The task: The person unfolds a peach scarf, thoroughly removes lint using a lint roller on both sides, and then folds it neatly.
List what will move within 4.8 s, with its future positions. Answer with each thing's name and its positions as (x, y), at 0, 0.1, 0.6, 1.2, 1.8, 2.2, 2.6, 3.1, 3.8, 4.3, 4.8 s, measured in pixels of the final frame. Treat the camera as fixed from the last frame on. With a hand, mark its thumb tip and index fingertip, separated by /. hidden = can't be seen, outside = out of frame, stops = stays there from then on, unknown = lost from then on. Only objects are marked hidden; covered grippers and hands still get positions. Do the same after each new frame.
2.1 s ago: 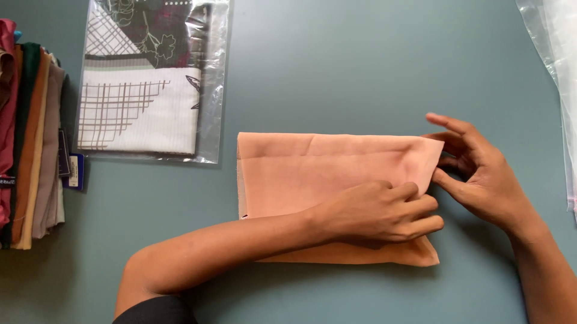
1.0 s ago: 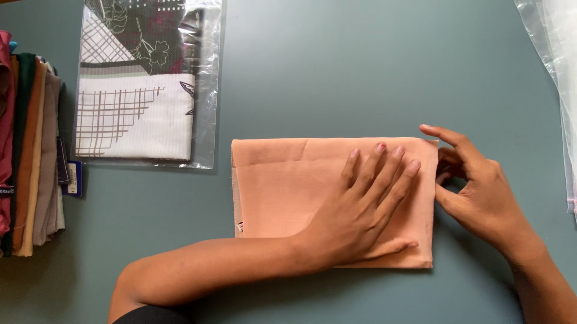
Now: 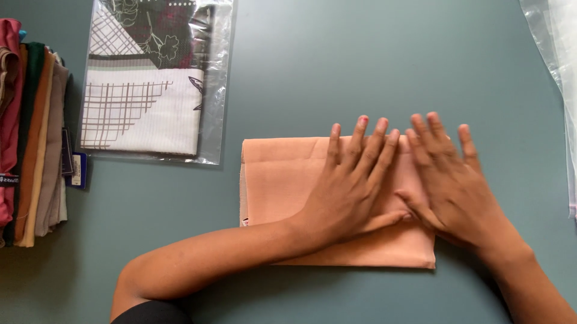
peach scarf: (341, 202) (341, 200) (342, 200) (342, 200) (337, 199) (340, 199) (344, 200) (345, 199) (338, 200) (318, 205) (330, 198)
left hand: (411, 213)/(396, 136) (405, 208)/(391, 132) (292, 147)/(289, 113) (237, 169)/(248, 131) (248, 170)/(250, 133) (236, 172)/(249, 139) (254, 177)/(245, 129) (258, 171)/(244, 163) (248, 165)/(238, 164) (222, 168)/(225, 135) (285, 195)/(275, 133)
right hand: (404, 188)/(414, 130) (395, 189)/(410, 125) (432, 162)/(443, 124) (435, 160)/(453, 135) (243, 246)/(235, 194) (262, 207)/(278, 193) (279, 196)/(289, 198) (280, 192)/(281, 191) (280, 192)/(285, 195) (282, 195)/(277, 147) (370, 173)/(379, 109)

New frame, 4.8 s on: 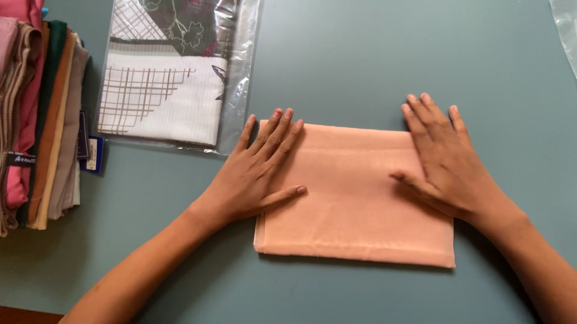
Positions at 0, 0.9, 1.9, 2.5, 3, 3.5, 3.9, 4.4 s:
peach scarf: (355, 194) (359, 190) (360, 194) (360, 193) (361, 193) (360, 193) (360, 193) (400, 159)
left hand: (307, 188)/(301, 125) (413, 235)/(397, 251) (434, 278)/(444, 258) (408, 239)/(408, 167) (407, 240)/(407, 168) (353, 191)/(347, 122) (320, 194)/(319, 125) (327, 223)/(304, 171)
right hand: (395, 172)/(408, 107) (459, 158)/(459, 145) (454, 179)/(460, 176) (452, 177)/(478, 163) (462, 169)/(486, 153) (391, 196)/(413, 120) (436, 174)/(497, 93) (450, 199)/(420, 152)

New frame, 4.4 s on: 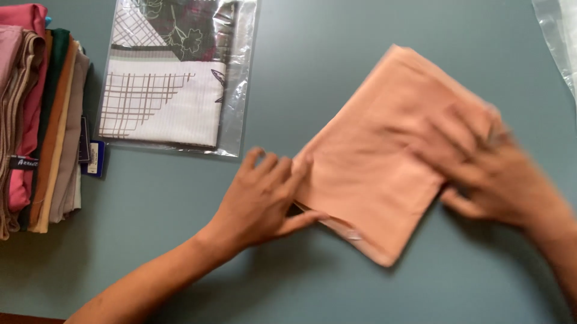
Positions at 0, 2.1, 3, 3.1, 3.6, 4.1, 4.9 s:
peach scarf: (395, 156) (357, 169) stops
white lint roller: hidden (561, 63) (373, 146) (366, 158) (353, 189) (349, 270) (341, 249)
left hand: (326, 219)/(303, 170) (349, 183)/(362, 126) (305, 127)/(325, 106) (307, 126)/(326, 109) (312, 129)/(318, 101) (312, 131)/(323, 112) (312, 129)/(323, 112)
right hand: (444, 194)/(414, 149) outside (419, 184)/(405, 161) (412, 200)/(399, 178) (398, 214)/(393, 193) (390, 263)/(386, 250) (383, 254)/(386, 237)

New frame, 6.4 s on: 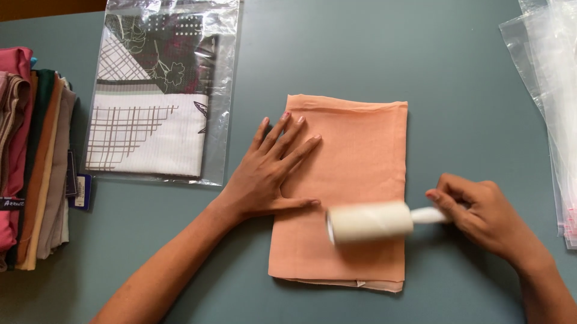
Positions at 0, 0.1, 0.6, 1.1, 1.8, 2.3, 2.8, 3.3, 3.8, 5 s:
white lint roller: (391, 220) (401, 177) (432, 127) (411, 152) (378, 59) (356, 71) (438, 89) (381, 151) (343, 200) (387, 272)
left hand: (319, 205)/(317, 137) (319, 205)/(318, 136) (321, 206)/(319, 137) (322, 215)/(333, 170) (326, 224)/(340, 185) (327, 220)/(341, 182) (326, 199)/(323, 169) (285, 145)/(299, 126) (275, 150)/(297, 126) (317, 185)/(329, 164)
right hand: (432, 194)/(454, 213) (451, 174)/(447, 182) (464, 162)/(465, 146) (445, 165)/(450, 154) (405, 80)/(436, 75) (382, 87)/(418, 86) (464, 119)/(477, 118) (418, 175)/(414, 154) (387, 226)/(367, 211) (403, 212)/(416, 220)

